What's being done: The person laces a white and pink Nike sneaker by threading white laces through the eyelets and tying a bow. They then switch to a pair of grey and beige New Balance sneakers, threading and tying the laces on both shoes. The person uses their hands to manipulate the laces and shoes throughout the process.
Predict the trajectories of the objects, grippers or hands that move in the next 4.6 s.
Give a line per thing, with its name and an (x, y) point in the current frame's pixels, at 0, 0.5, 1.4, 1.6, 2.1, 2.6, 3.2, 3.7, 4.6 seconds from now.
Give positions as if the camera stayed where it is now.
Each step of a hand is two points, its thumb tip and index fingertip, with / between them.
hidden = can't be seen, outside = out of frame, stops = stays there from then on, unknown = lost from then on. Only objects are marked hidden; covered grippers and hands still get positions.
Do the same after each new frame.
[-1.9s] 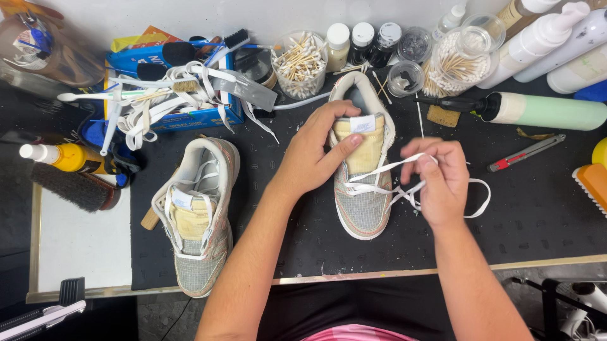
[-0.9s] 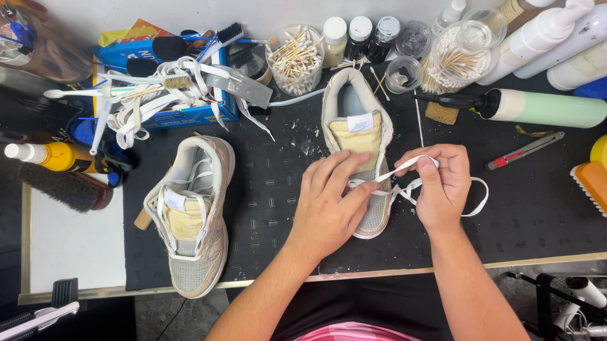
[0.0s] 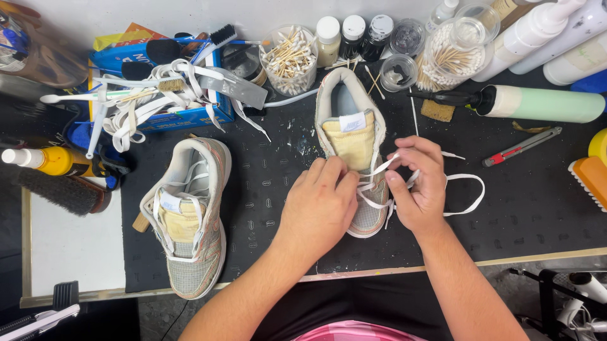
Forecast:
white shoelace: (385, 172) (381, 177) (379, 179) (377, 181) (375, 178) (378, 177) (380, 172) (371, 184) (366, 179)
left hand: (354, 198)/(357, 181) (361, 196)/(365, 186) (340, 189)/(340, 181) (337, 179)/(334, 176) (327, 184)/(327, 177) (332, 187)/(331, 180) (350, 202)/(350, 188) (352, 183)/(352, 174) (353, 186)/(345, 181)
right hand: (388, 170)/(401, 151) (381, 174)/(388, 168) (377, 182)/(384, 176) (378, 183)/(379, 179) (381, 176)/(380, 175) (390, 170)/(394, 173) (397, 165)/(406, 153) (384, 185)/(365, 173) (370, 188)/(361, 179)

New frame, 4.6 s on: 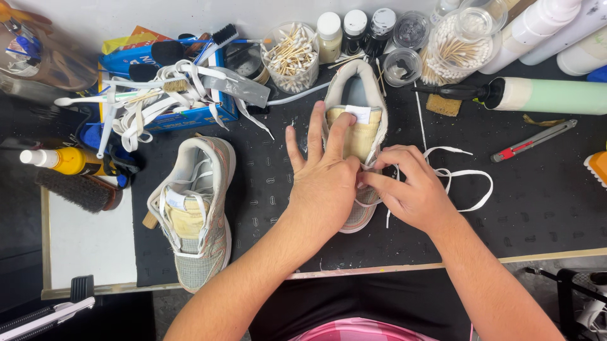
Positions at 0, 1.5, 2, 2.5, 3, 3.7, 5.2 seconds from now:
white shoelace: (370, 175) (362, 182) (376, 186) (386, 184) (381, 182) (384, 190) (387, 177)
left hand: (357, 183)/(349, 178) (347, 179)/(349, 173) (360, 189)/(362, 175) (377, 188)/(378, 177) (368, 178)/(363, 177) (374, 184)/(374, 176) (370, 181)/(353, 180)
right hand: (374, 185)/(364, 176) (360, 191)/(364, 182) (385, 202)/(387, 193) (399, 195)/(392, 184) (387, 186)/(389, 178) (399, 181)/(384, 172) (389, 168)/(398, 163)

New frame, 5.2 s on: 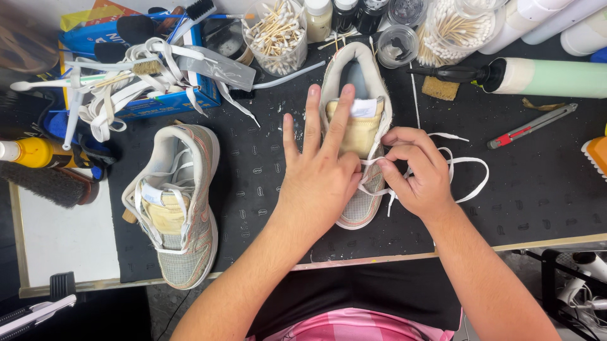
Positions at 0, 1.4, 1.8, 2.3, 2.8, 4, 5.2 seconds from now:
grey and pink Nike sneaker: (359, 135) (354, 142) (357, 145) (361, 148) (361, 148) (362, 139) (365, 139)
white shoelace: (377, 170) (382, 173) (385, 172) (400, 173) (373, 179) (374, 181) (357, 180)
left hand: (359, 176)/(342, 174) (345, 169)/(346, 153) (340, 167)/(343, 156) (337, 145)/(346, 140) (231, 184)/(244, 188) (335, 184)/(348, 170) (343, 188)/(342, 174)
right hand: (379, 161)/(388, 156) (403, 149)/(413, 151) (413, 142)/(421, 146) (446, 173)/(460, 170) (454, 147)/(458, 138) (404, 178)/(402, 171) (361, 185)/(366, 176)

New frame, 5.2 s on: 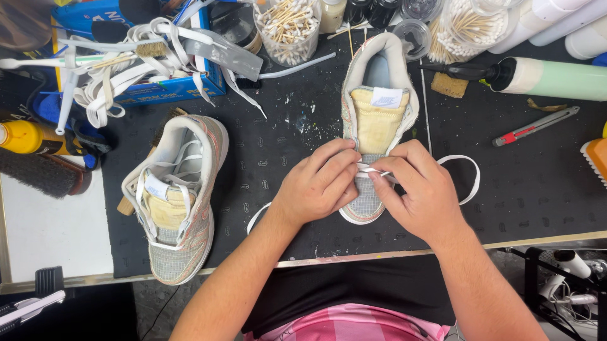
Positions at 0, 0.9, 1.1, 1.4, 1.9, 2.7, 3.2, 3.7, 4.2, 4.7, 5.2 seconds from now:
white shoelace: (368, 170) (361, 169) (357, 168) (357, 169) (359, 170) (361, 171) (368, 170) (373, 170) (383, 173) (383, 176) (378, 178)
left hand: (352, 178)/(353, 164) (343, 177)/(347, 165) (342, 181)/(343, 168) (342, 175)/(343, 163) (343, 178)/(338, 173) (347, 185)/(346, 163) (316, 166)/(318, 159) (352, 184)/(359, 172) (369, 180)/(364, 171) (373, 170)/(371, 162) (372, 168)/(376, 160)
right hand: (372, 176)/(378, 167) (368, 177)/(372, 167) (366, 174)/(370, 162) (366, 174)/(372, 166) (372, 164)/(381, 162) (376, 161)/(381, 159) (402, 163)/(404, 157) (387, 172)/(390, 165) (399, 165)/(394, 154) (385, 166)/(395, 162) (380, 171)/(388, 165)

